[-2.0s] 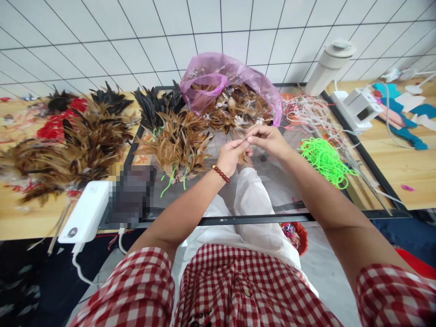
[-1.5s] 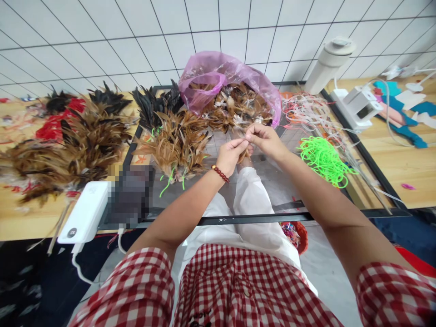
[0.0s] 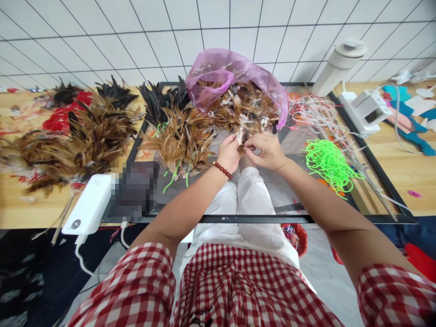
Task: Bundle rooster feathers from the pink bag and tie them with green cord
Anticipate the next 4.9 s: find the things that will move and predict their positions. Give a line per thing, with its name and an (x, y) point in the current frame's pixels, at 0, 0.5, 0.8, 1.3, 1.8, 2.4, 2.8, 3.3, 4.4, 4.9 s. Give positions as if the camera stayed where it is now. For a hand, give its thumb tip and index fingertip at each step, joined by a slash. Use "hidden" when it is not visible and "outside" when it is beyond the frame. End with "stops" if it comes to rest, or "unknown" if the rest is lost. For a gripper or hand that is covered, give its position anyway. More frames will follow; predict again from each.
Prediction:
left hand: (247, 136)/(243, 134) (244, 134)/(243, 138) (246, 134)/(244, 139) (249, 138)/(250, 141) (250, 135)/(247, 139) (252, 136)/(252, 139) (253, 137)/(251, 143) (258, 138)/(253, 145) (245, 130)/(243, 137) (243, 131)/(243, 134)
right hand: (245, 150)/(244, 151) (244, 141)/(249, 135) (248, 136)/(249, 136) (249, 133)/(251, 137) (250, 142)/(250, 142) (248, 136)/(252, 135) (255, 133)/(250, 130) (251, 133)/(252, 137) (257, 137)/(254, 133) (245, 133)/(248, 138)

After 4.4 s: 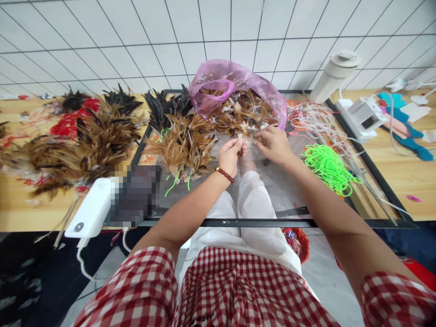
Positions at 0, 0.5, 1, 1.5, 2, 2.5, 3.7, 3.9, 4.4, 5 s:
left hand: (244, 136)/(243, 142) (243, 137)/(243, 140) (240, 135)/(238, 142) (241, 137)/(240, 142) (247, 141)/(247, 145) (251, 143)/(251, 147) (253, 141)/(250, 148) (247, 138)/(248, 144) (243, 135)/(243, 141) (243, 134)/(243, 141)
right hand: (257, 142)/(254, 138) (245, 138)/(248, 144) (252, 137)/(253, 141) (253, 146)/(250, 148) (249, 142)/(249, 140) (250, 142)/(253, 134) (246, 135)/(250, 135) (244, 123)/(248, 124) (257, 134)/(258, 127) (257, 131)/(259, 135)

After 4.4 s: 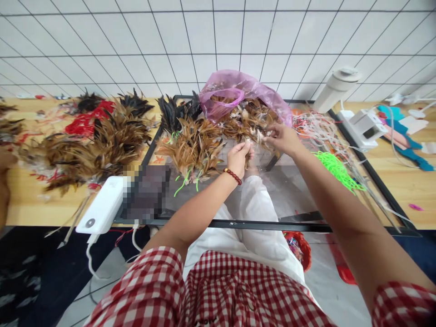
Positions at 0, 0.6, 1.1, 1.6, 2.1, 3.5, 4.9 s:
small bunch of brown rooster feathers: (248, 149) (247, 149) (245, 146) (251, 149) (253, 150) (259, 158) (253, 151)
left hand: (252, 140)/(252, 146) (252, 138)/(252, 146) (248, 135)/(249, 140) (256, 141)/(253, 145) (258, 142)/(256, 148) (267, 148)/(263, 156) (258, 142)/(257, 145)
right hand: (265, 139)/(265, 133) (264, 137)/(266, 141) (256, 149)/(258, 153) (253, 153)/(253, 156) (257, 145)/(256, 144) (261, 146)/(261, 150) (252, 151)/(259, 157)

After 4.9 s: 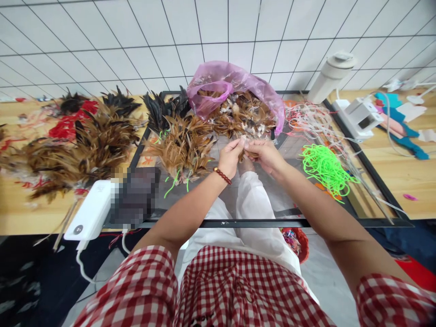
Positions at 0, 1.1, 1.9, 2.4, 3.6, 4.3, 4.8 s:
left hand: (248, 138)/(246, 141) (238, 134)/(238, 142) (238, 133)/(239, 142) (238, 133)/(238, 141) (239, 135)/(238, 142) (251, 139)/(248, 146) (250, 137)/(247, 147)
right hand: (241, 147)/(249, 153) (255, 141)/(259, 140) (260, 137)/(258, 139) (262, 142)/(260, 134) (243, 151)/(247, 153) (249, 141)/(253, 144) (253, 146)/(255, 145)

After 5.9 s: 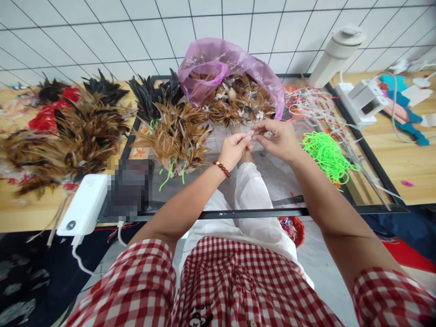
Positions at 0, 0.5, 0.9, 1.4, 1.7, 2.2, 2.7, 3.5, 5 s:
small bunch of brown rooster feathers: (248, 142) (248, 142) (249, 146) (230, 134) (238, 134) (244, 137) (232, 135) (231, 133) (239, 138)
left hand: (256, 134)/(252, 142) (256, 133)/(252, 140) (261, 136)/(255, 147) (229, 117)/(231, 132) (238, 121)/(239, 131) (246, 127)/(245, 131) (230, 120)/(233, 130) (228, 118)/(233, 126) (244, 126)/(242, 137)
right hand: (254, 139)/(250, 133) (252, 132)/(251, 132) (252, 136)/(250, 141) (251, 138)/(247, 137) (246, 128)/(250, 129) (244, 131)/(255, 133) (238, 153)/(239, 145) (260, 119)/(265, 122) (244, 135)/(248, 133)

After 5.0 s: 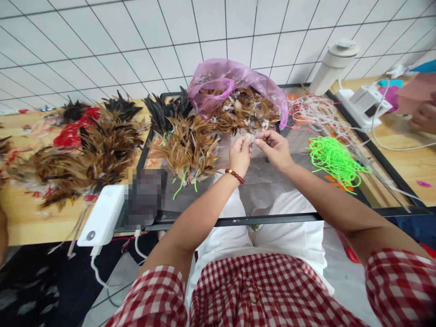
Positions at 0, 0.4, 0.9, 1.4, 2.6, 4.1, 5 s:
small bunch of brown rooster feathers: (248, 144) (253, 145) (255, 151) (250, 146) (245, 144) (249, 141) (248, 142)
left hand: (252, 134)/(251, 144) (260, 136)/(257, 147) (266, 139)/(262, 150) (255, 132)/(252, 146) (249, 129)/(247, 143) (253, 134)/(252, 143) (252, 131)/(250, 143)
right hand: (254, 142)/(257, 140) (256, 140)/(257, 138) (260, 141)/(259, 144) (259, 143)/(248, 131) (264, 129)/(268, 121) (259, 141)/(255, 143) (271, 146)/(271, 147)

